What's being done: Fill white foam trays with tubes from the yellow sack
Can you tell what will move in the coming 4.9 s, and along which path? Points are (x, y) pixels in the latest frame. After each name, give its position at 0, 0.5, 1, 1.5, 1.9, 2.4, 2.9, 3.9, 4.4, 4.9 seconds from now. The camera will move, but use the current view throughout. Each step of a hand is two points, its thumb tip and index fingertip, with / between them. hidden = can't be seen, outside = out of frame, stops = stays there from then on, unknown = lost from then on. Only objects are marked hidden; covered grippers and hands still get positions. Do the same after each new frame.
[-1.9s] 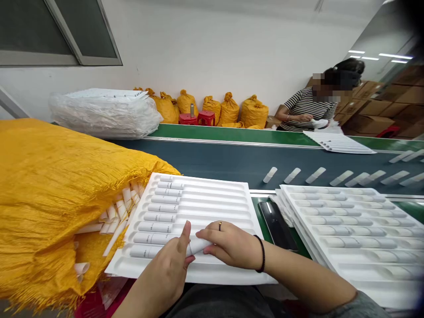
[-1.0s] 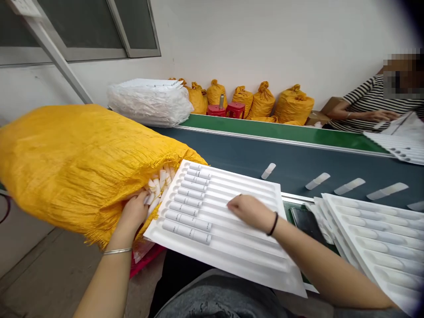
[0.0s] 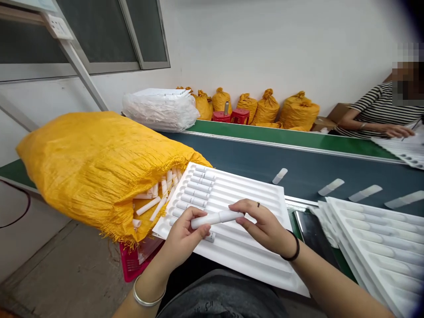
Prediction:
white printed tube: (229, 216) (228, 217) (221, 214) (256, 171) (254, 175) stops
white tube cap: (204, 221) hidden hidden (259, 165) (260, 169) stops
white printed tube: (206, 226) (206, 226) (206, 226) (206, 226) (206, 226) (218, 222) (213, 224) (217, 190) (245, 172) (262, 172)
white tube cap: hidden hidden hidden (156, 194) (181, 188) (176, 217) (185, 235) (202, 191) (248, 165) (266, 164)
left hand: (208, 224)/(204, 218) (207, 231)/(211, 220) (213, 233)/(214, 221) (150, 202)/(153, 197) (177, 207)/(180, 199) (190, 223)/(179, 211) (199, 236)/(197, 228) (181, 218)/(177, 202) (141, 213)/(141, 212) (170, 205)/(165, 195)
right hand: (238, 220)/(229, 209) (234, 214)/(226, 214) (228, 227)/(220, 217) (255, 172)/(259, 173) (218, 226)/(219, 227) (224, 226)/(216, 213) (224, 228)/(214, 218) (225, 193)/(224, 188) (247, 175)/(252, 177) (214, 179)/(213, 175)

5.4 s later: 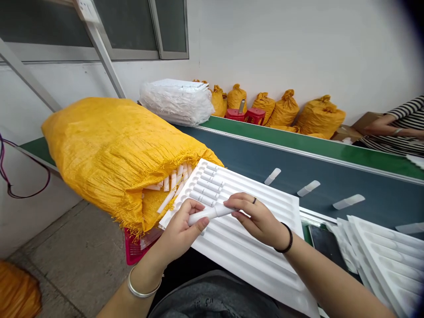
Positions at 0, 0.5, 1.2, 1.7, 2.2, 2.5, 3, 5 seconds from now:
white printed tube: (224, 209) (225, 216) (252, 169) (263, 171) stops
white tube cap: hidden (210, 221) (257, 161) (269, 163) stops
white printed tube: hidden hidden (217, 182) (217, 182) (218, 182) (216, 190) (221, 204) (288, 181)
white tube cap: hidden hidden (156, 182) (186, 197) (192, 198) (193, 199) (202, 210) (295, 173)
left hand: (204, 217)/(202, 212) (209, 226)/(208, 217) (153, 187)/(156, 187) (186, 199)/(187, 190) (196, 201)/(192, 193) (194, 203)/(193, 195) (201, 218)/(207, 203) (158, 199)/(158, 194)
right hand: (236, 212)/(225, 205) (231, 217)/(221, 208) (251, 172)/(255, 173) (223, 184)/(222, 185) (221, 185)/(222, 183) (223, 193)/(219, 185) (227, 206)/(220, 199) (225, 196)/(223, 195)

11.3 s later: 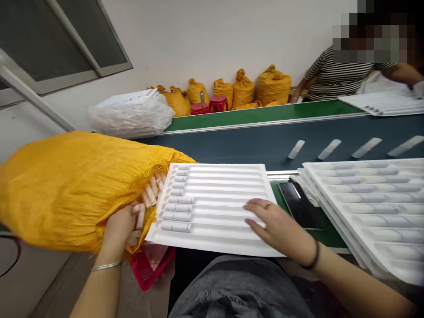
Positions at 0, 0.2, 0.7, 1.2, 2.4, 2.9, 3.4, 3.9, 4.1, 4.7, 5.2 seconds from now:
white printed tube: (186, 201) (186, 201) (203, 213) (213, 221) (335, 219) outside hidden hidden hidden hidden hidden
white tube cap: (138, 212) (150, 215) (167, 221) (189, 231) (323, 226) (414, 256) hidden hidden hidden hidden hidden
white printed tube: (184, 208) (184, 208) (184, 208) (184, 208) (184, 208) (184, 208) (184, 208) (184, 207) (202, 211) (212, 210) (237, 169)
white tube cap: hidden hidden hidden hidden hidden hidden hidden (151, 224) (173, 219) (191, 218) (224, 165)
left hand: (140, 211)/(141, 209) (150, 216)/(151, 208) (167, 224)/(157, 216) (193, 234)/(192, 227) unknown
right hand: (250, 216)/(243, 208) (200, 202)/(197, 203) (208, 215)/(203, 210) (223, 221)/(210, 214) (351, 222)/(330, 215) outside (257, 217)/(254, 210) (190, 209)/(188, 204) (208, 212)/(198, 205) (219, 209)/(211, 203) (237, 173)/(237, 167)

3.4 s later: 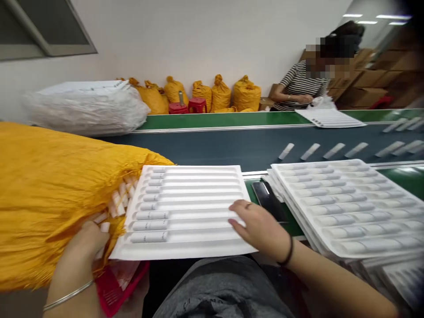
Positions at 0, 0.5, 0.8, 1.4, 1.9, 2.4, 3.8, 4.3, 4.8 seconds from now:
white printed tube: (160, 215) (160, 214) (179, 218) (190, 215) (216, 171) (252, 159) (268, 156) stops
white tube cap: hidden (112, 243) (143, 232) (165, 228) (203, 167) (255, 151) (273, 148) stops
white printed tube: (158, 225) (158, 225) (158, 225) (158, 225) (158, 225) (158, 225) hidden (209, 195) (235, 160)
white tube cap: hidden hidden hidden hidden hidden hidden hidden (224, 198) (237, 150)
right hand: (234, 218)/(231, 211) (166, 216)/(164, 211) (185, 219)/(174, 212) (197, 215)/(189, 208) (215, 175)/(215, 169) (248, 162)/(252, 163) unknown

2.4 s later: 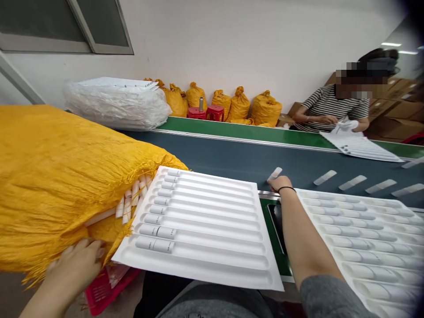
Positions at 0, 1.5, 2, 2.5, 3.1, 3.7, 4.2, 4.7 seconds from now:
white printed tube: (272, 178) (291, 179) (291, 179) (291, 179) hidden hidden hidden hidden
white tube cap: (277, 171) (299, 172) (299, 172) (299, 172) hidden hidden hidden hidden
white printed tube: (166, 233) hidden (235, 218) (255, 178) (269, 197) stops
white tube cap: hidden hidden (287, 247) (263, 170) (278, 191) stops
white printed tube: (162, 246) (162, 246) (162, 246) (162, 246) (162, 246) (180, 232) (193, 244) (194, 252)

